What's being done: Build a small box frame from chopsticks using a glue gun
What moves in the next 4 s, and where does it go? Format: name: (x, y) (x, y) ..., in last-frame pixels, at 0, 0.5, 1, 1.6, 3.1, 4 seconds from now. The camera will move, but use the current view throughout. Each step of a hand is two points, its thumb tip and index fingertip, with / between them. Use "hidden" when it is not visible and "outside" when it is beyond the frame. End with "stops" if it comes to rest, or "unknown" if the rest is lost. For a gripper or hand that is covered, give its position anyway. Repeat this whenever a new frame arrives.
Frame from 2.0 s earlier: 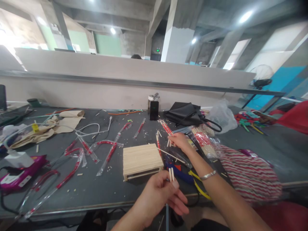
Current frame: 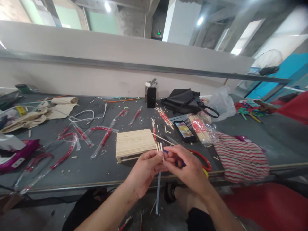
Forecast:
bunch of short chopstick pieces: (158, 149) (159, 149) (160, 150) (165, 150) (167, 156) (167, 155)
short chopstick piece: hidden hidden hidden (210, 146) (171, 162) (210, 157)
left hand: (165, 152)/(169, 156) (166, 154)/(170, 157) (168, 155)/(170, 160) (171, 153)/(173, 160) (172, 160)/(172, 169) (172, 161)/(173, 167)
right hand: (167, 160)/(164, 150) (162, 165)/(161, 151) (165, 161)/(161, 154) (213, 145)/(210, 147) (171, 157)/(171, 161) (207, 150)/(208, 155)

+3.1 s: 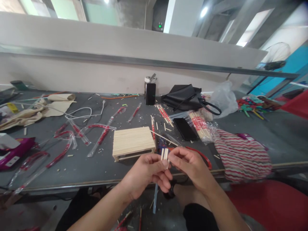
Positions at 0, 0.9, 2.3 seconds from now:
bunch of short chopstick pieces: (165, 155) (164, 155) (161, 150)
translucent glue stick: (156, 196) (157, 197) (154, 184)
short chopstick piece: (169, 162) (210, 157) hidden
left hand: (169, 160)/(169, 169) (170, 161)/(170, 167) (166, 153)/(167, 161)
right hand: (169, 156)/(169, 160) (207, 149)/(208, 154) (170, 123)/(170, 126)

